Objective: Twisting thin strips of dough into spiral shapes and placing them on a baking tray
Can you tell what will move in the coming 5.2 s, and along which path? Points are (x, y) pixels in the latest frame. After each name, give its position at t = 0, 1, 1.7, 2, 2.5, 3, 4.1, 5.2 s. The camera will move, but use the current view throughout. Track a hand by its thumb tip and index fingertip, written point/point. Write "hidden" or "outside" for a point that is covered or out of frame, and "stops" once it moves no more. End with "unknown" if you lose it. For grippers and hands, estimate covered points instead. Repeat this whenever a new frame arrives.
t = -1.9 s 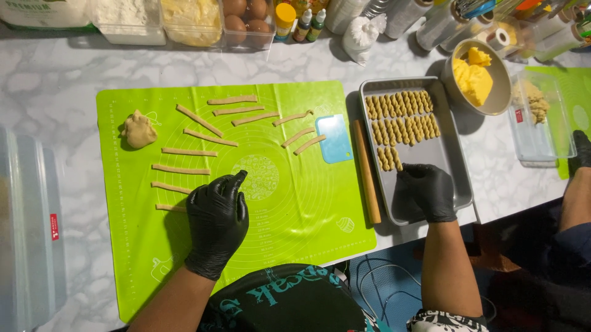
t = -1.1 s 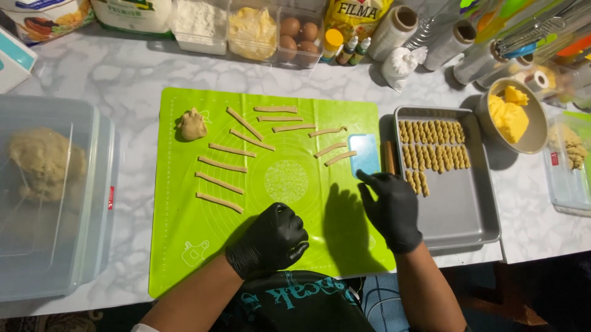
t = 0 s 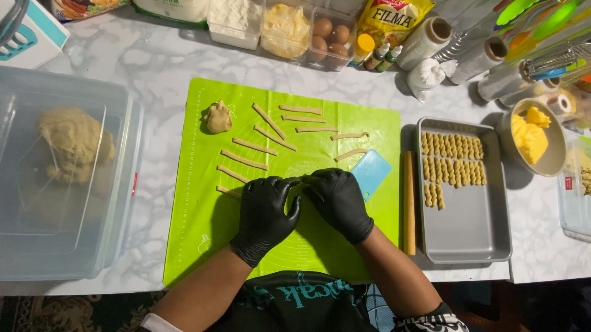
thin dough strip: (300, 180) (315, 187) (315, 187) (316, 187) (316, 187) (315, 187) (317, 189) (311, 193)
blue plastic dough scraper: (370, 173) (379, 163) (378, 152) (374, 153) (383, 159) (393, 164) stops
right hand: (305, 188)/(301, 182) (348, 182)/(347, 180) (371, 174)/(371, 175) (363, 162)/(372, 144) (372, 158)/(388, 132) (339, 183)/(326, 170) (378, 142)/(399, 156) (324, 198)/(323, 194)

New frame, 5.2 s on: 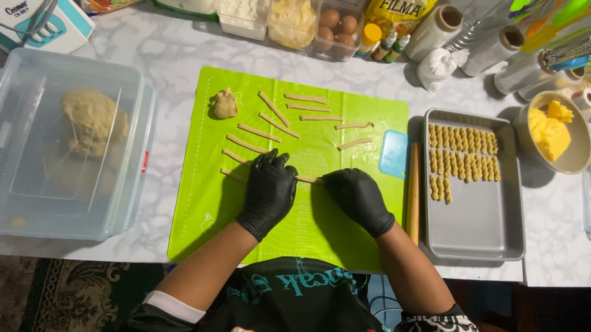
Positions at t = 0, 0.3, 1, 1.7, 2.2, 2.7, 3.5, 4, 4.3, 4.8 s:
left hand: (292, 180)/(292, 175) (294, 182)/(298, 170) (296, 180)/(294, 178) (295, 179)/(292, 180) (294, 180)/(291, 179) (292, 180)/(291, 179) (294, 181)/(297, 178) (299, 183)/(300, 179) (310, 214)/(311, 182) (311, 216)/(311, 179)
right hand: (323, 185)/(323, 180) (323, 183)/(317, 172) (300, 182)/(299, 176) (305, 179)/(304, 181) (313, 180)/(312, 180) (315, 183)/(316, 178) (323, 185)/(322, 182) (330, 188)/(329, 184) (318, 214)/(319, 184) (318, 219)/(318, 185)

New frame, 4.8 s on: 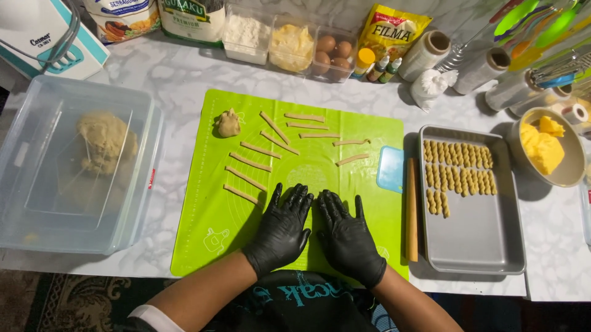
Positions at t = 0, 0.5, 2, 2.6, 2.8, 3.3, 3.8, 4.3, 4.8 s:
left hand: (312, 230)/(311, 194) (308, 227)/(311, 190) (311, 235)/(316, 197) (312, 218)/(316, 180) (288, 199)/(290, 156) (304, 234)/(311, 196) (308, 228)/(316, 187) (292, 217)/(296, 175) (300, 238)/(314, 199)
right hand: (318, 232)/(318, 199) (321, 232)/(321, 198) (318, 237)/(318, 202) (318, 219)/(324, 185) (342, 208)/(349, 173) (317, 241)/(320, 205) (319, 231)/(325, 194) (344, 223)/(361, 186) (328, 239)/(329, 202)

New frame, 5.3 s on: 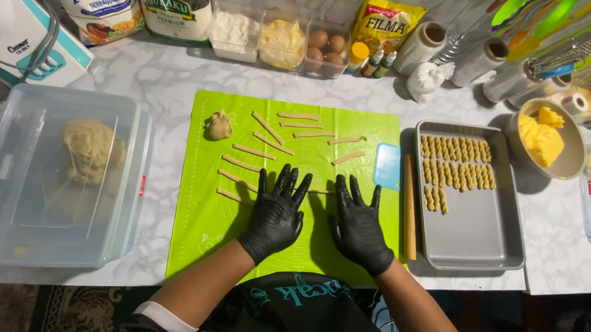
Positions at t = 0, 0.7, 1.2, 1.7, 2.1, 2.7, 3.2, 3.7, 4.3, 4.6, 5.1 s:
thin dough strip: (319, 192) (319, 201) (317, 191) (317, 191) (314, 191) (315, 197) (313, 197) (315, 198) (309, 199) (309, 199) (312, 192)
left hand: (301, 214)/(311, 174) (301, 238)/(310, 197) (291, 214)/(299, 170) (294, 207)/(298, 165) (287, 196)/(289, 188) (293, 210)/(299, 180) (310, 231)/(308, 193) (314, 232)/(311, 194) (310, 231)/(307, 194) (305, 224)/(306, 188) (299, 212)/(299, 173)
right hand: (333, 221)/(336, 181) (334, 239)/(340, 201) (338, 220)/(343, 182) (340, 208)/(349, 174) (337, 192)/(336, 186) (341, 209)/(337, 187) (320, 230)/(320, 196) (318, 233)/(318, 197) (314, 232)/(311, 200) (314, 226)/(313, 193) (325, 212)/(325, 175)

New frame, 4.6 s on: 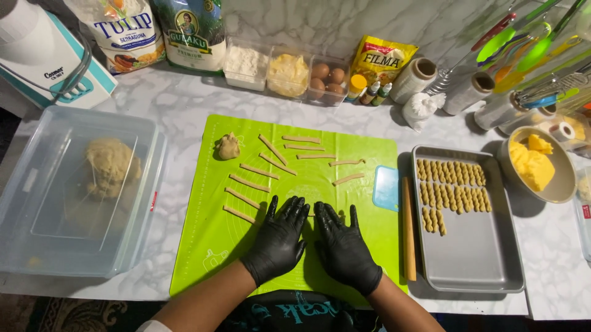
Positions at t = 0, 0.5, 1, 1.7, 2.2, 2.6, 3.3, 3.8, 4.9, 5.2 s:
left hand: (307, 241)/(308, 205) (301, 228)/(302, 191) (302, 239)/(305, 202) (301, 251)/(300, 214) (299, 246)/(301, 207) (276, 212)/(271, 176) (278, 208)/(282, 203) (283, 211)/(293, 187) (277, 231)/(287, 215) (285, 231)/(295, 198)
right hand: (316, 242)/(315, 209) (327, 229)/(327, 193) (322, 242)/(322, 205) (322, 255)/(329, 219) (326, 250)/(333, 212) (362, 217)/(375, 189) (348, 217)/(354, 216) (350, 234)/(350, 224) (347, 225)/(345, 218) (345, 215)/(349, 215)

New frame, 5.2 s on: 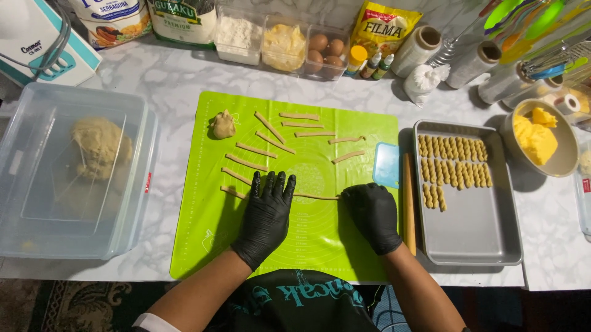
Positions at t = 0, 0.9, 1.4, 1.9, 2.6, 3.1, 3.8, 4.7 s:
left hand: (284, 212)/(293, 179) (277, 206)/(284, 194) (282, 180)/(286, 179) (285, 200)/(292, 173) (281, 191)/(283, 195) (284, 187)/(282, 194) (286, 192)/(288, 197) (301, 190)/(312, 173)
right hand: (344, 195)/(348, 194) (338, 193)/(339, 189) (343, 201)/(344, 199) (339, 222)/(341, 199) (344, 194)/(341, 190) (338, 183)/(341, 181) (333, 180)/(342, 172) (316, 192)/(319, 187)

